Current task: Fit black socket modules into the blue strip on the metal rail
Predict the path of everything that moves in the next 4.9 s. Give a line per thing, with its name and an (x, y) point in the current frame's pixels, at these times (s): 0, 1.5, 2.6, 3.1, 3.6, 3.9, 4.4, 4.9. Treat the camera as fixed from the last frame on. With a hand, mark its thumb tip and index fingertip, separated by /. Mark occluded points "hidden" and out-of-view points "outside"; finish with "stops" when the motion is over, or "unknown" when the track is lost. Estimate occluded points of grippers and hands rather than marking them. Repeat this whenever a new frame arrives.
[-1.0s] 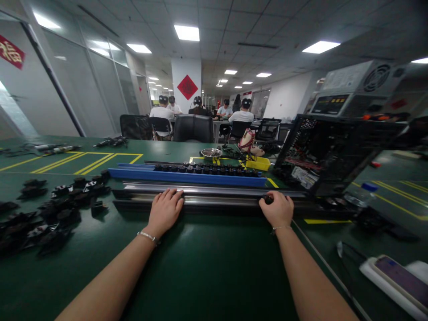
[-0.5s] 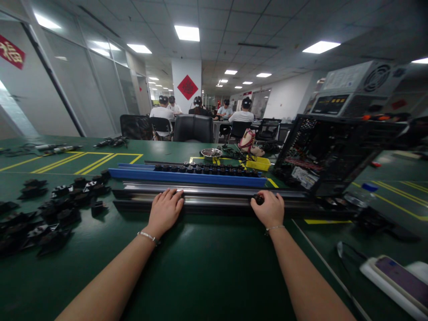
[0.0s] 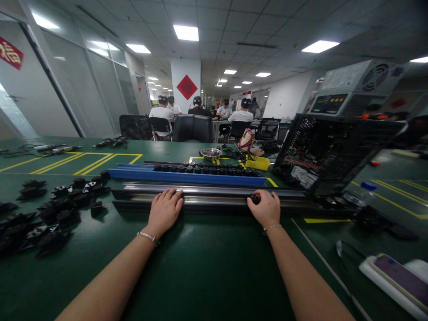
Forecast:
black socket module: (255, 198) (253, 199) (246, 198) (242, 199) (238, 199) stops
right hand: (251, 198)/(254, 195) (247, 198)/(251, 196) (240, 197)/(244, 195) (236, 197)/(239, 195) (232, 198)/(234, 195) stops

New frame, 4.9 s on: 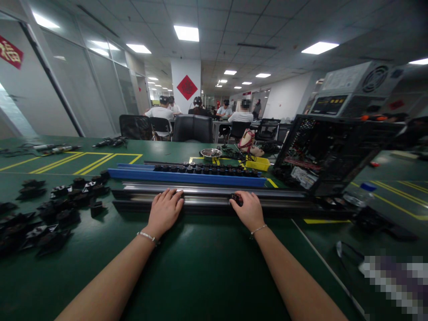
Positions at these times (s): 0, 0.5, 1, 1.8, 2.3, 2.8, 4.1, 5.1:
black socket module: (237, 199) (234, 199) (228, 199) (216, 199) (214, 198) (207, 198) (194, 198) (179, 196)
left hand: (182, 201)/(183, 192) (182, 200)/(183, 192) (182, 201)/(183, 192) (182, 201)/(183, 192) (182, 201)/(182, 192) (182, 201)/(183, 192) (199, 213)/(201, 200) (189, 203)/(187, 197)
right hand: (232, 198)/(234, 195) (231, 199)/(232, 195) (227, 201)/(227, 196) (220, 206)/(218, 195) (218, 206)/(218, 196) (213, 211)/(211, 201) (212, 214)/(212, 204) (212, 215)/(212, 204)

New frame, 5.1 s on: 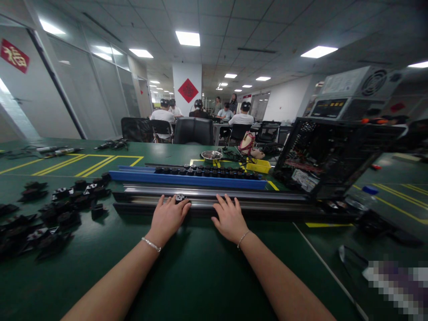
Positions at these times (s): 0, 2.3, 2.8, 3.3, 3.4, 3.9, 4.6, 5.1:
black socket module: (180, 199) (126, 197) (114, 198) (94, 201) (90, 202) (83, 203) stops
left hand: (190, 206)/(188, 200) (132, 197)/(135, 198) (123, 194)/(126, 197) (105, 197)/(92, 197) (102, 198)/(89, 201) (98, 201)/(91, 208) (180, 204)/(181, 194) (179, 202)/(181, 194)

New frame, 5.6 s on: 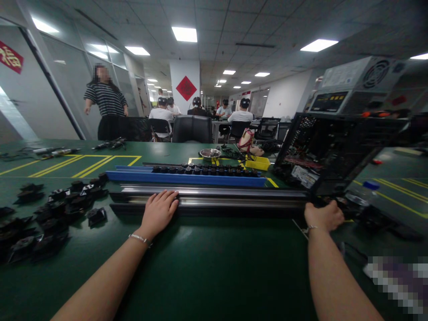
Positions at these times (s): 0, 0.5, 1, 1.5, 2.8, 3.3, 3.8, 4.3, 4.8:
black socket module: (321, 204) (317, 203) (314, 202) (310, 202) (284, 201) (278, 201) (268, 201) (261, 201) (250, 201)
right hand: (309, 205)/(329, 200) (308, 203)/(321, 200) (306, 201)/(314, 199) (303, 198)/(308, 198) (294, 197)/(287, 198) (286, 195)/(280, 197) (275, 195)/(271, 198) (269, 195)/(264, 198) (258, 195)/(254, 198)

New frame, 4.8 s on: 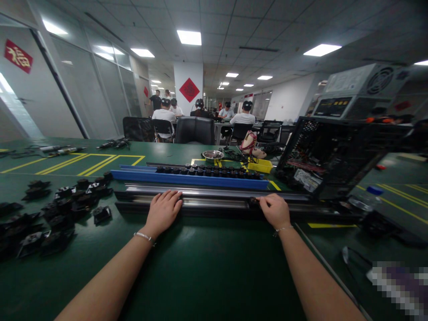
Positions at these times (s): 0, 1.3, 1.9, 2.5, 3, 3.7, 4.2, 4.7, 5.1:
black socket module: (253, 203) (231, 202) (225, 202) (216, 201) (212, 201) (203, 201) (199, 200) (196, 201) (190, 201)
left hand: (181, 202)/(183, 193) (181, 202)/(183, 194) (181, 202)/(182, 193) (181, 202)/(182, 192) (194, 212)/(199, 196) (198, 217)/(206, 201) (198, 216)/(207, 202) (196, 213)/(200, 203) (193, 208)/(191, 207)
right hand: (261, 197)/(257, 200) (240, 202)/(234, 200) (235, 205)/(229, 200) (225, 214)/(220, 203) (222, 219)/(218, 212) (214, 227)/(212, 222) (213, 228)/(211, 225) stops

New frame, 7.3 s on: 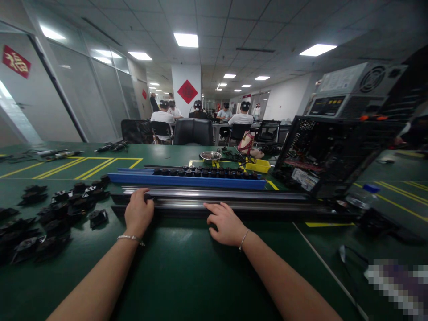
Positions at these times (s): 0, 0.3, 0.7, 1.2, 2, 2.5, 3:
black socket module: (147, 199) (143, 198) (137, 197) (131, 196) (119, 196) (111, 197) hidden
left hand: (148, 198)/(149, 189) (144, 198)/(144, 189) (137, 199)/(141, 189) (131, 199)/(134, 189) (120, 199)/(122, 191) (113, 199)/(113, 191) unknown

